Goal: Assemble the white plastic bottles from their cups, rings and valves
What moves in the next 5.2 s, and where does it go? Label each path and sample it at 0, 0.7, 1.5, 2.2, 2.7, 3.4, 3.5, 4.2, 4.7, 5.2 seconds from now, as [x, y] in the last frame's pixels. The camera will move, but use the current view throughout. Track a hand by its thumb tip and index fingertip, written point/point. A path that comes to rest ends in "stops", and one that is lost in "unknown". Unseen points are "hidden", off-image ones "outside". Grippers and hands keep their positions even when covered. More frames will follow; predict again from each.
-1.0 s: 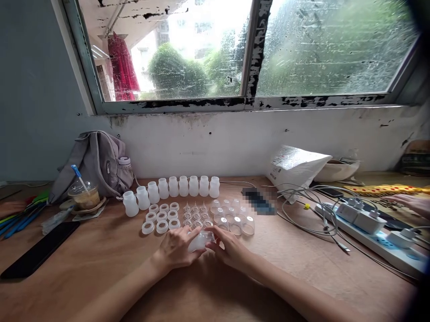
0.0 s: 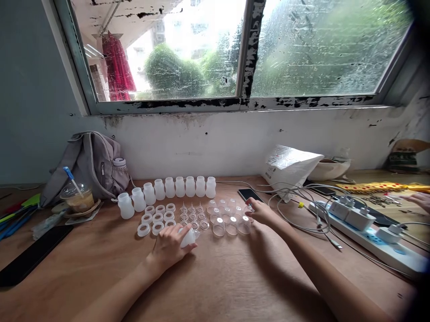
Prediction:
white plastic bottle: [186, 239] [194, 252] [190, 248] [188, 242] [188, 241] [187, 238] [185, 232] [188, 226] [222, 180] [222, 188]
white screw ring: [193, 236] [202, 248] [199, 247] [200, 239] [201, 239] [205, 230] [206, 227] [205, 256] stops
clear silicone valve: [198, 234] [208, 248] [207, 242] [206, 237] [207, 237] [211, 228] [213, 225] [205, 253] stops
left hand: [196, 244]/[190, 226] [205, 259]/[198, 242] [199, 260]/[195, 244] [198, 259]/[195, 233] [198, 256]/[194, 232] [192, 251]/[194, 229] [189, 239]/[189, 223] [195, 237]/[188, 217] [199, 246]/[194, 223] [204, 267]/[204, 243]
right hand: [246, 211]/[246, 204] [200, 255]/[202, 245] [204, 260]/[194, 251] [209, 237]/[209, 237] [211, 233]/[213, 238] [219, 225]/[214, 224] [220, 223]/[216, 224] [203, 236]/[204, 216] [218, 182]/[224, 172] [220, 187]/[223, 180]

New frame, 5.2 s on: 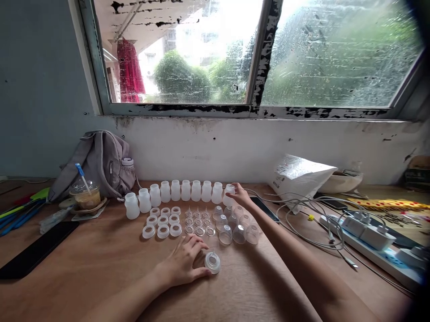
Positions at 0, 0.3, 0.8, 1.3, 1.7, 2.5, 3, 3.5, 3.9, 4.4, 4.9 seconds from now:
white screw ring: [212, 263] [213, 264] [206, 264] [206, 264] [202, 264] [138, 221] stops
clear silicone valve: [213, 260] [213, 262] [207, 262] [206, 263] [204, 264] [191, 241] stops
left hand: [211, 276]/[210, 251] [213, 277]/[212, 254] [214, 279]/[210, 260] [212, 277]/[206, 261] [206, 277]/[205, 258] [142, 223]/[140, 216] [141, 223]/[139, 214] [169, 222]/[174, 217] [179, 230]/[184, 227] [180, 232]/[185, 230] [182, 235]/[188, 233]
right hand: [227, 194]/[230, 186] [227, 193]/[227, 190] [207, 260]/[209, 263] [209, 260]/[207, 266] [209, 261]/[201, 260] [194, 244]/[191, 236] [196, 241]/[195, 239] [230, 216]/[224, 213] [268, 212]/[265, 208] [266, 213]/[261, 209] [239, 230]/[231, 226]

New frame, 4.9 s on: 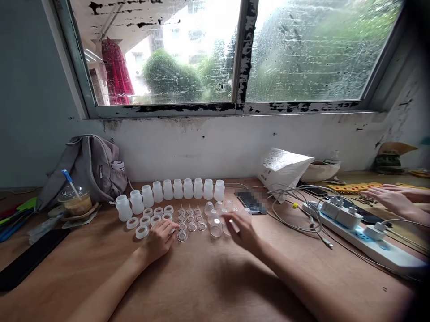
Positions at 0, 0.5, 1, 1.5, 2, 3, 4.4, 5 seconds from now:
clear silicone valve: [182, 236] [182, 236] [182, 236] [184, 236] [184, 238] [183, 240] [197, 236] [196, 241]
white screw ring: [169, 226] [169, 226] [169, 227] [173, 235] [183, 229] [183, 242] [198, 239] [196, 244]
left hand: [174, 231]/[180, 229] [179, 240]/[183, 242] [169, 228]/[171, 228] [177, 239]/[175, 239] [179, 236]/[180, 234] [184, 248]/[187, 233] [199, 240]/[199, 234] [194, 247]/[196, 244]
right hand: [227, 222]/[220, 219] [206, 248]/[199, 247] [206, 248]/[199, 248] [194, 254]/[183, 240] [195, 258]/[183, 243] [198, 244]/[191, 244] [200, 239]/[201, 234] [199, 246]/[200, 241]

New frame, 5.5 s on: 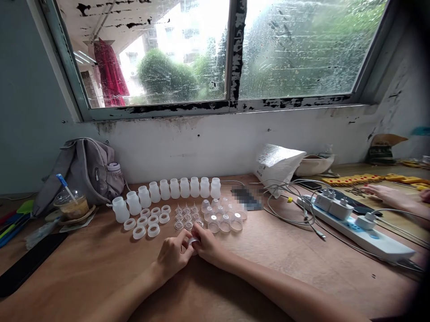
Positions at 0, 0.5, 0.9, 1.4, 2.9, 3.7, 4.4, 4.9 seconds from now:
clear silicone valve: [193, 239] [190, 232] [190, 234] [191, 232] [200, 226] [200, 233] stops
white screw ring: [192, 241] [190, 234] [186, 237] [186, 233] [194, 229] [195, 235] stops
white plastic bottle: [120, 210] [120, 210] [120, 210] [120, 210] [182, 235] [184, 238] stops
left hand: [190, 245]/[192, 242] [184, 234]/[188, 230] [179, 232]/[184, 229] [145, 202]/[133, 194] [186, 241]/[185, 222] [189, 247]/[189, 226] [192, 252]/[193, 232] [192, 249]/[193, 231]
right hand: [197, 243]/[196, 239] [192, 239]/[193, 234] [193, 230]/[191, 230] [194, 229]/[197, 231] [206, 225]/[204, 228] [198, 243]/[194, 225] [199, 237]/[199, 235] [203, 238]/[203, 233]

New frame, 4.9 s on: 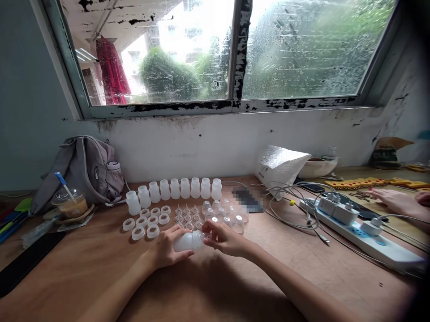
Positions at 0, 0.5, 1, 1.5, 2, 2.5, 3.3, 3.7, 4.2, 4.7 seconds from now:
clear silicone valve: [204, 238] [204, 240] hidden hidden hidden [202, 228] [207, 226] [205, 229] stops
white screw ring: [198, 240] [199, 242] [199, 244] [203, 247] [204, 249] [196, 231] [200, 228] [198, 232] stops
white plastic bottle: [184, 242] [185, 243] [185, 244] [191, 248] [193, 249] [184, 236] [185, 233] [183, 237] [184, 239] [188, 238]
clear dome cap: [214, 222] [214, 222] [214, 222] [214, 222] [214, 222] [215, 228] [208, 225] [204, 229] stops
left hand: [192, 252]/[193, 234] [192, 254]/[193, 235] [191, 255]/[194, 238] [195, 258]/[196, 235] [195, 256]/[197, 236] [189, 243]/[188, 222] [186, 239]/[186, 223] [188, 243]/[188, 226] [189, 243]/[188, 230] [189, 244]/[191, 229]
right hand: [204, 242]/[204, 235] [202, 232]/[209, 249] [198, 256]/[197, 239] [197, 235]/[211, 258] [199, 234]/[211, 258] [216, 227]/[213, 221] [209, 224]/[212, 223] [206, 229]/[210, 229] [207, 227]/[211, 227] [208, 217]/[200, 242]

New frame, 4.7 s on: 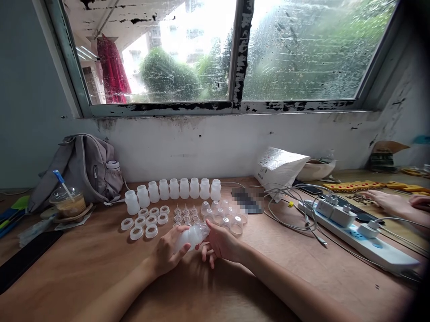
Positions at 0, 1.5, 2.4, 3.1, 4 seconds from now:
clear silicone valve: [204, 230] [109, 194] [114, 196] stops
white screw ring: [198, 233] [112, 199] [115, 200] stops
white plastic bottle: [187, 239] [117, 209] stops
clear dome cap: [204, 230] [109, 193] [114, 195] stops
white screw ring: [151, 232] [151, 232] [151, 232] [150, 231] [177, 238]
clear silicone valve: [197, 226] [197, 226] [197, 226] [196, 228] [189, 242]
left hand: [188, 245]/[190, 230] [119, 203]/[112, 203] [146, 216]/[143, 222] [174, 231]/[174, 234] [182, 241]/[184, 232]
right hand: [207, 217]/[199, 242] [206, 220]/[199, 232] [203, 229]/[202, 232] [199, 237]/[194, 227] [200, 239]/[192, 234]

